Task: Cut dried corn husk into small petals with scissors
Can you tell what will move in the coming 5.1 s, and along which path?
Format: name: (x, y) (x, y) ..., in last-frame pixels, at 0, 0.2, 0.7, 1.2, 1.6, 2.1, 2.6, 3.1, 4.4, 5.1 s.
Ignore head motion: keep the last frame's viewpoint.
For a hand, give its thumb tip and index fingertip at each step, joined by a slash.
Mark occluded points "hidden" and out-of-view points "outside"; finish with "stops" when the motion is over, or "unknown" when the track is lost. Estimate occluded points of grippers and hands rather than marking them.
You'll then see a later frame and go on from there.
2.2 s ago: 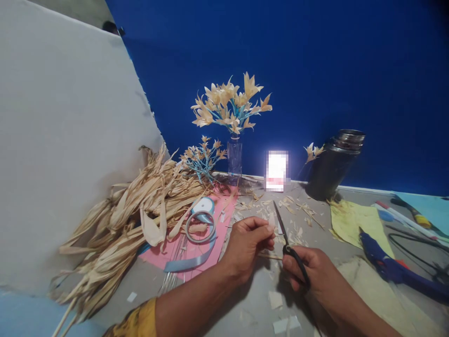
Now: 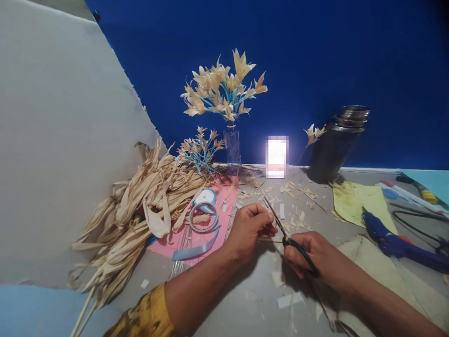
black-handled scissors: (286, 239) (287, 237) (312, 215) (314, 216) (286, 238) (286, 239) (285, 236) (285, 236) (290, 235) (311, 226)
small corn husk petal: (273, 222) (273, 221) (285, 231) (287, 227) (268, 212) (268, 213) (270, 212) (271, 213) (273, 219) (291, 240)
left hand: (276, 216)/(269, 220) (277, 217)/(270, 221) (288, 233)/(282, 233) (286, 224)/(277, 225) (270, 215)/(266, 215) (269, 214)/(265, 215) (271, 213)/(265, 217) (272, 211)/(262, 217) (273, 220)/(268, 219) (299, 246)/(286, 244)
right hand: (277, 250)/(299, 273) (278, 249)/(302, 273) (288, 230)/(292, 223) (289, 226)/(295, 224) (279, 250)/(296, 265) (276, 252)/(298, 273) (274, 249)/(292, 265) (273, 245)/(289, 259) (276, 248)/(292, 262) (287, 248)/(292, 237)

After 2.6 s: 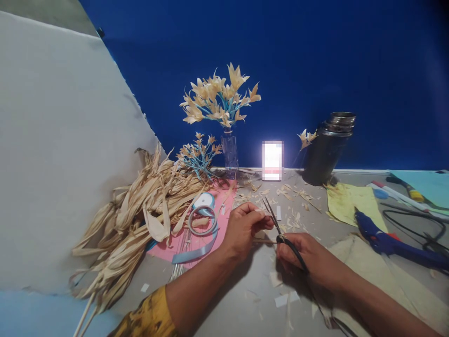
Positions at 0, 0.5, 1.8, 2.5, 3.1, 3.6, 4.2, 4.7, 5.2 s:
black-handled scissors: (281, 237) (281, 236) (285, 236) (305, 226) (309, 227) (310, 227) (315, 226) (312, 220) (321, 222)
small corn husk petal: (266, 213) (267, 215) (269, 221) (286, 240) (285, 240) (289, 245) (288, 243) (287, 235) (293, 236)
left hand: (267, 215)/(261, 218) (268, 212)/(259, 219) (269, 221)/(264, 221) (294, 245)/(282, 244) (296, 250)/(283, 245) (292, 249)/(282, 247) (280, 236)/(281, 244) (289, 233)/(281, 236) (290, 234)/(283, 237)
right hand: (270, 249)/(288, 265) (269, 245)/(285, 259) (273, 248)/(288, 262) (282, 247)/(287, 237) (285, 251)/(293, 241) (286, 252)/(295, 244) (287, 246)/(297, 243) (285, 238)/(289, 230) (299, 236)/(298, 234)

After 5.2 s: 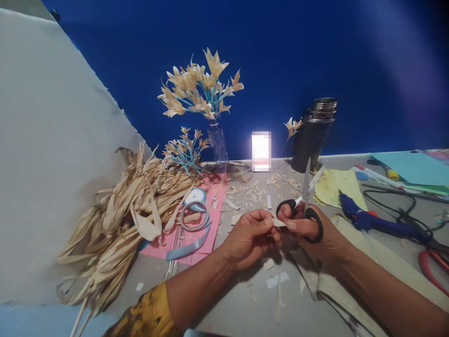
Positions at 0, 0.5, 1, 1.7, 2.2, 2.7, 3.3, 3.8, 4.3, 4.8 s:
black-handled scissors: (304, 207) (304, 201) (289, 209) (323, 179) (315, 183) (299, 198) (286, 208) (288, 202) (287, 206) (275, 224)
wide flat corn husk piece: hidden hidden hidden hidden (253, 223) (253, 223) (252, 222) (257, 215) (266, 222) (250, 202)
left hand: (275, 221)/(271, 225) (272, 215)/(269, 216) (274, 218)/(264, 220) (274, 165)/(269, 164) (241, 222)/(244, 220) (243, 222)/(244, 225) (243, 221)/(244, 216) (253, 222)/(248, 224) (268, 228)/(259, 231) (252, 209)/(245, 215)
right hand: (284, 223)/(284, 220) (278, 213)/(281, 209) (267, 223)/(275, 217) (301, 187)/(303, 188) (297, 192)/(299, 192) (284, 205)/(291, 207) (288, 216)/(291, 218) (274, 217)/(277, 212) (273, 222)/(278, 219) (269, 246)/(277, 245)

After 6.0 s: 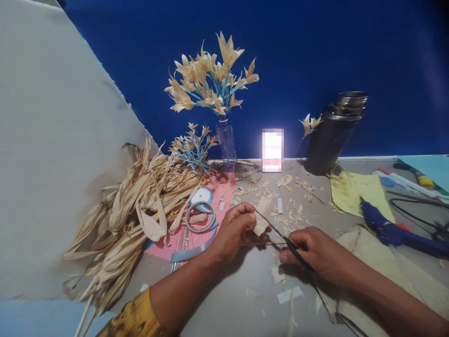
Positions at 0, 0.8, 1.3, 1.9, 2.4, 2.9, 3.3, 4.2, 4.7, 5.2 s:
black-handled scissors: (288, 242) (294, 217) (280, 239) (281, 238) (279, 240) (279, 240) (280, 241) (304, 220) (318, 222) (308, 218)
wide flat corn husk piece: (262, 214) (257, 206) (256, 208) (260, 211) (257, 212) (258, 213) (258, 214) (283, 241) (286, 242) (282, 241)
left hand: (260, 213)/(258, 218) (258, 210)/(250, 214) (262, 213)/(255, 216) (265, 216)/(255, 218) (263, 213)/(253, 218) (264, 215)/(254, 221) (263, 215)/(254, 220) (293, 250)/(280, 247) (276, 227)/(285, 250) (290, 244)/(278, 247)
right hand: (279, 256)/(299, 263) (280, 232)/(284, 235) (269, 258)/(283, 266) (273, 255)/(292, 266) (270, 260)/(287, 266) (272, 260)/(289, 267) (272, 258)/(292, 270) (281, 243)/(288, 234) (288, 235)/(294, 233) (285, 236)/(286, 227)

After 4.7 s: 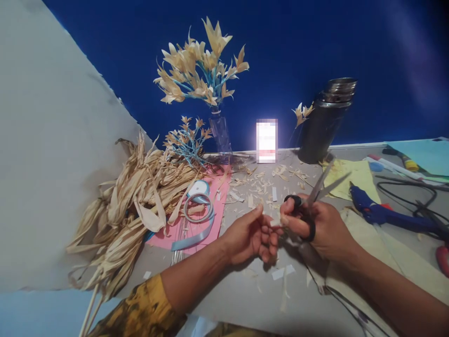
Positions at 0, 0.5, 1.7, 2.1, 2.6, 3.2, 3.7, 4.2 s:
black-handled scissors: (307, 204) (297, 201) (298, 205) (303, 203) (300, 202) (301, 202) (300, 204) (296, 202)
left hand: (268, 212)/(276, 232) (280, 225)/(270, 230) (276, 226)/(271, 230) (275, 227)/(270, 230) (266, 218)/(272, 225) (274, 229)/(273, 229) (274, 221)/(270, 224) (275, 221)/(267, 226)

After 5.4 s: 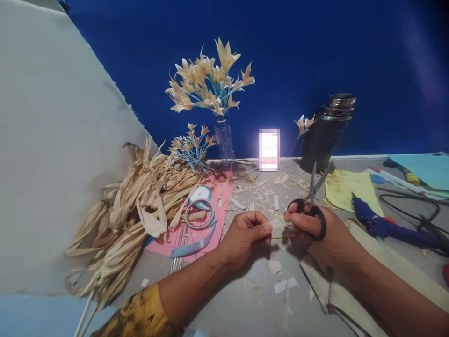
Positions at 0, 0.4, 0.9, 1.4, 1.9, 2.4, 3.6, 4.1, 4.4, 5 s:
black-handled scissors: (309, 201) (311, 208) (301, 213) (303, 211) (295, 208) (300, 207) (297, 206) (300, 199) (303, 200) (313, 205)
wide flat corn husk piece: (278, 223) (278, 219) (276, 231) (281, 235) (275, 216) (282, 228) hidden hidden hidden hidden
left hand: (275, 227)/(268, 234) (283, 235)/(277, 229) (275, 226)/(269, 229) (282, 239)/(275, 238) (278, 213)/(267, 213) (292, 233)/(283, 234) unknown
right hand: (285, 216)/(287, 217) (283, 217)/(288, 214) (276, 231)/(283, 226) (281, 231)/(285, 225) (281, 217)/(279, 223) (282, 225)/(285, 221) (284, 223)/(286, 216) (281, 207)/(283, 209) unknown

